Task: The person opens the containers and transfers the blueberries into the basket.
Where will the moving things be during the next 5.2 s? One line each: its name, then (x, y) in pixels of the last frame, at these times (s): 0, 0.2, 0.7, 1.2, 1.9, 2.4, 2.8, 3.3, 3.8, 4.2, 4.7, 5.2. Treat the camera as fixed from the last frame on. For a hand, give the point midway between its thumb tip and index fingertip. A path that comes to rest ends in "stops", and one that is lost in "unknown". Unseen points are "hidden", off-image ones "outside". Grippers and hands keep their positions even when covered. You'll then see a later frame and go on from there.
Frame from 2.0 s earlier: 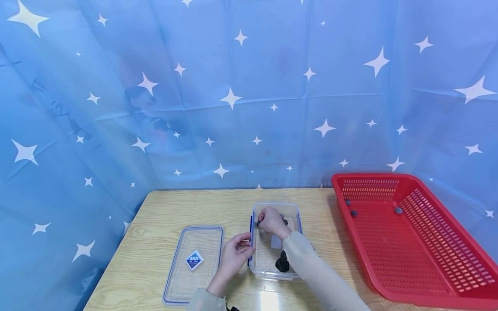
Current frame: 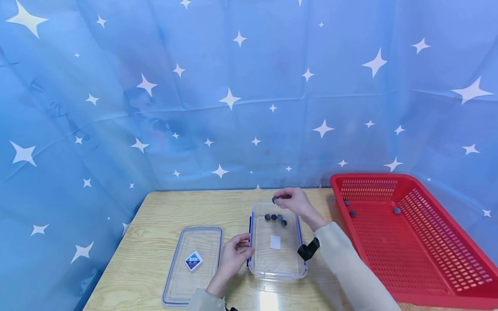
dark blueberry: (275, 200) (284, 193) (320, 181) (355, 187) (366, 197) (348, 208) (348, 208) hidden hidden hidden hidden hidden
right hand: (281, 198) (291, 193) (328, 181) (363, 188) (376, 197) (372, 193) (348, 185) (318, 183) (295, 188) (281, 198) (275, 207) (273, 214)

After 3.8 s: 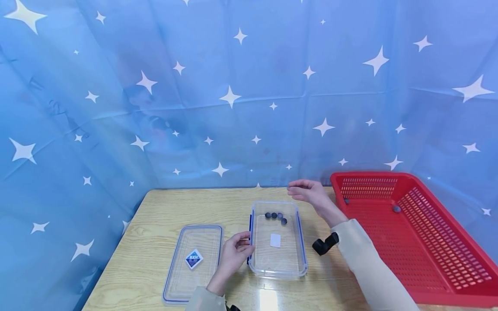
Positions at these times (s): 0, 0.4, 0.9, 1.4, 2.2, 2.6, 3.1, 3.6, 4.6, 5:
dark blueberry: (268, 215) (268, 215) (268, 215) (267, 216) (262, 217) (258, 220) (256, 221) (263, 210) (309, 185) (333, 185)
right hand: (296, 187) (281, 196) (275, 206) (274, 212) (268, 215) (265, 220) (262, 224) (268, 212) (315, 185) (339, 185)

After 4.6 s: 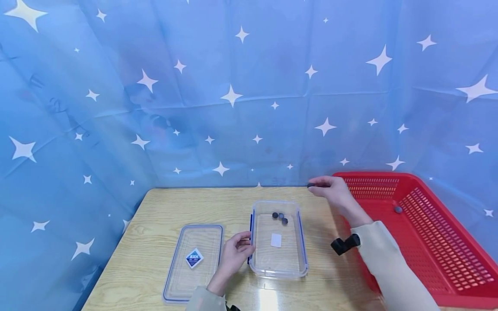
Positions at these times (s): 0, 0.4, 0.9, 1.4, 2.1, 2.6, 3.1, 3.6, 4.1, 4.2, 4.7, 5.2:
dark blueberry: (310, 185) (334, 186) (363, 198) (377, 206) (363, 212) (354, 217) stops
right hand: (316, 185) (341, 185) (369, 199) (382, 206) (386, 204) (368, 195) (333, 188) (303, 194) (287, 200) (285, 202) (282, 209) (282, 213)

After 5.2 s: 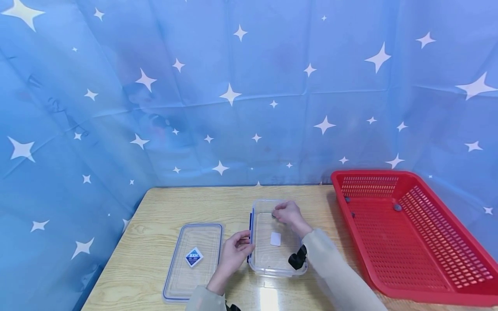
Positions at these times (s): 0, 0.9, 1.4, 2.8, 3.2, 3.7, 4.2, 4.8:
dark blueberry: (273, 215) (259, 214) (257, 215) (272, 200) (298, 194) (336, 190) (368, 197) (382, 204)
right hand: (281, 212) (266, 214) (264, 217) (279, 201) (305, 195) (343, 190) (373, 197) (388, 205)

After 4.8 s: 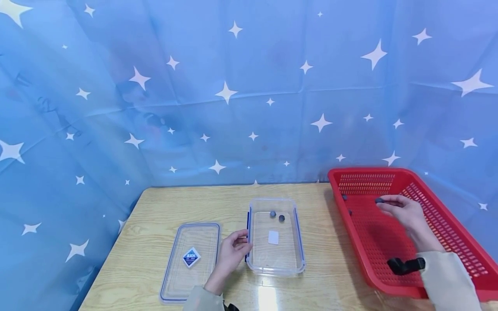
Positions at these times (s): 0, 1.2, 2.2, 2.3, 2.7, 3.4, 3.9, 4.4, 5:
dark blueberry: (379, 201) hidden (370, 196) stops
right hand: (384, 202) (345, 187) (295, 189) (291, 190) (280, 196) (273, 206) (275, 207) (277, 214) (277, 216)

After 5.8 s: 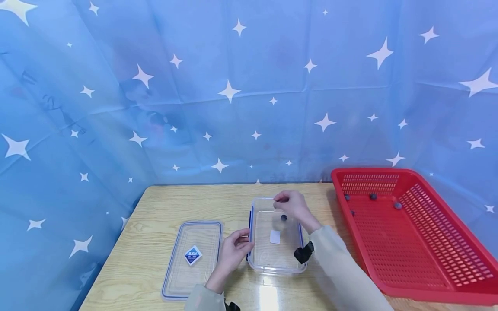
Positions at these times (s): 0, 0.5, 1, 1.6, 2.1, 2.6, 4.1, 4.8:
dusty blue blueberry: (276, 205) (299, 189) (332, 186) (367, 191) (362, 207) (358, 223) hidden hidden
right hand: (281, 202) (305, 187) (339, 182) (373, 189) unknown

